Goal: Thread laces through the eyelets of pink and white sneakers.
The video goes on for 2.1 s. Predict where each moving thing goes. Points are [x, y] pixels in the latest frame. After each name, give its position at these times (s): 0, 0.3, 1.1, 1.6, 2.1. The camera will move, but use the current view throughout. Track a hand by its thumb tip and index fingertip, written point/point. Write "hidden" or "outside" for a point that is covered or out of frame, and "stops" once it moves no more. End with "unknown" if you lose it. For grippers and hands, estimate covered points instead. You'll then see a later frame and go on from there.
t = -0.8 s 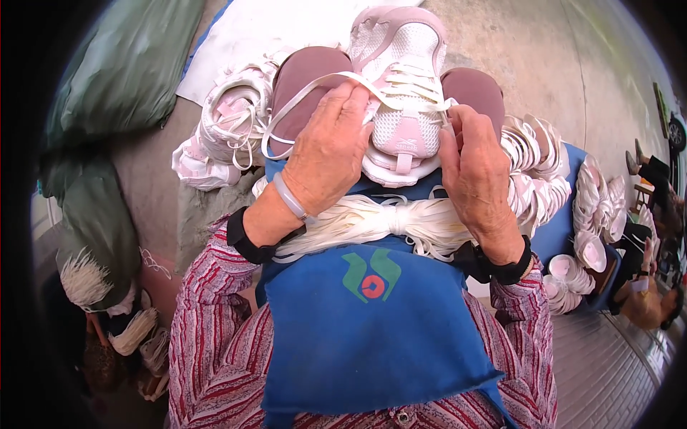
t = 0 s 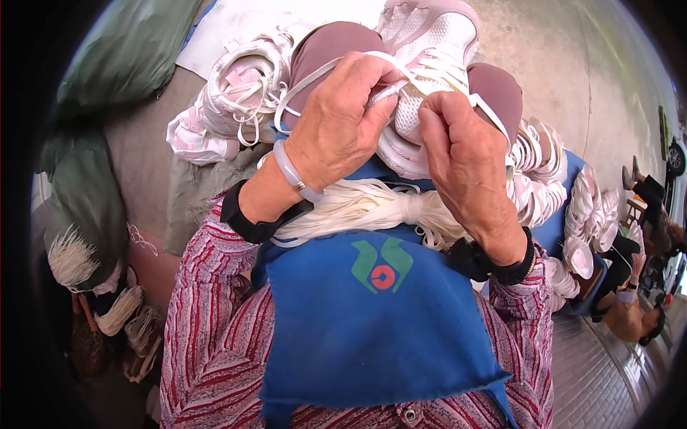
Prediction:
white shoelace: [399, 82] [396, 87] [467, 244] [429, 211] [495, 203]
left hand: [395, 97]/[397, 77] [390, 97]/[392, 78] [454, 234]/[465, 226] [427, 190]/[439, 186] [384, 82]/[380, 74]
right hand: [419, 119]/[428, 109] [399, 105]/[416, 108] [489, 293]/[484, 280] [467, 270]/[464, 252] [574, 312]/[567, 311]

